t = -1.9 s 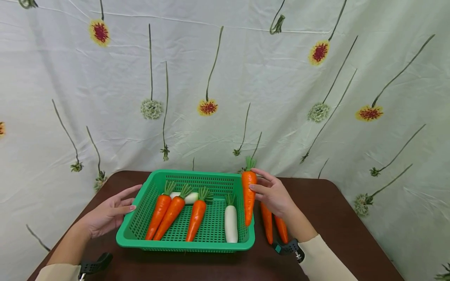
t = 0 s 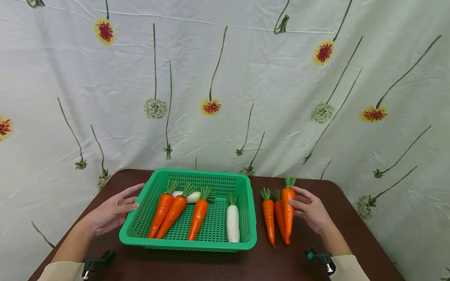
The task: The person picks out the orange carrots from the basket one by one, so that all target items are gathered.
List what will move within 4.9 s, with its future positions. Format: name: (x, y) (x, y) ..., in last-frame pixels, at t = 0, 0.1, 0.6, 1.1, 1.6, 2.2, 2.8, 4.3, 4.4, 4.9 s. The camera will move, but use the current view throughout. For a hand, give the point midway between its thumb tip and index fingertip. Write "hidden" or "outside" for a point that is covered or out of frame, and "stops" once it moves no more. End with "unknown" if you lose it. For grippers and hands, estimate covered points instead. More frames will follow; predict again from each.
orange carrot: (288, 210) (290, 211) (295, 215) stops
right hand: (280, 194) (281, 194) (286, 198) (285, 203) (284, 204) (285, 205) (285, 203) (245, 198) (242, 200) (228, 202)

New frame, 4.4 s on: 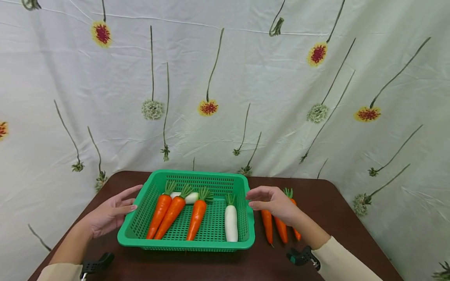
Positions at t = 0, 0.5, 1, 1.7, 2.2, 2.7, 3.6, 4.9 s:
right hand: (240, 200) (226, 202) (214, 202) (196, 202) (191, 202) (190, 202) (187, 206) (184, 204)

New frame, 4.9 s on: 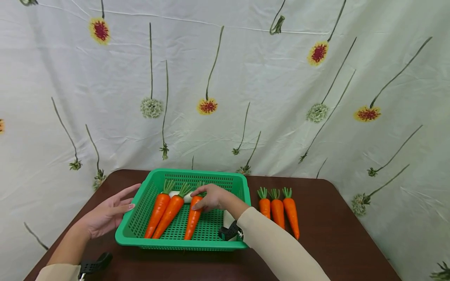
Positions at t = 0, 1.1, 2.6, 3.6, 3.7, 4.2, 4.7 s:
orange carrot: (194, 215) (205, 205) (225, 197) (255, 198) (258, 198) (273, 202) (287, 207)
right hand: (183, 204) (192, 188) (215, 179) (247, 180) (251, 180) (265, 183) (277, 189)

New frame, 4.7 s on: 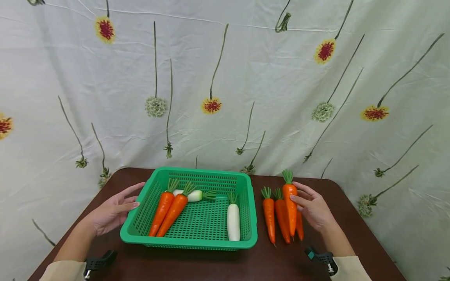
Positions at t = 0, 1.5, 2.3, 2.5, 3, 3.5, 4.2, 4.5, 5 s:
orange carrot: (291, 207) (309, 215) (308, 215) (308, 215) (308, 215) (313, 216) stops
right hand: (281, 189) (297, 200) (297, 203) (298, 202) (298, 202) (298, 202) (288, 188) (278, 187) (261, 187)

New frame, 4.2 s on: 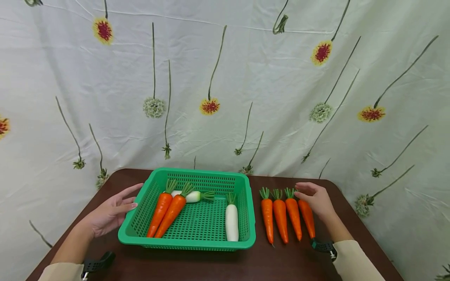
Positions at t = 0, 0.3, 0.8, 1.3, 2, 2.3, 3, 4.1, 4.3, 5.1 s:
right hand: (286, 188) (276, 187) (259, 187) (244, 189) (225, 187) (218, 190) (199, 194) (176, 196) (174, 196) (168, 200)

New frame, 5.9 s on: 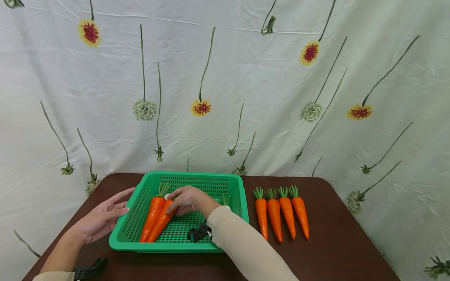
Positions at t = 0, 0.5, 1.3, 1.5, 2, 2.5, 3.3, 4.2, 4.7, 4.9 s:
orange carrot: (164, 218) (164, 218) (170, 214) (172, 212) (179, 208) (190, 208) (203, 201) (220, 200) (232, 203) (236, 204)
right hand: (158, 206) (160, 205) (166, 200) (167, 198) (173, 191) (180, 189) (189, 180) (209, 181) (221, 183) (226, 183)

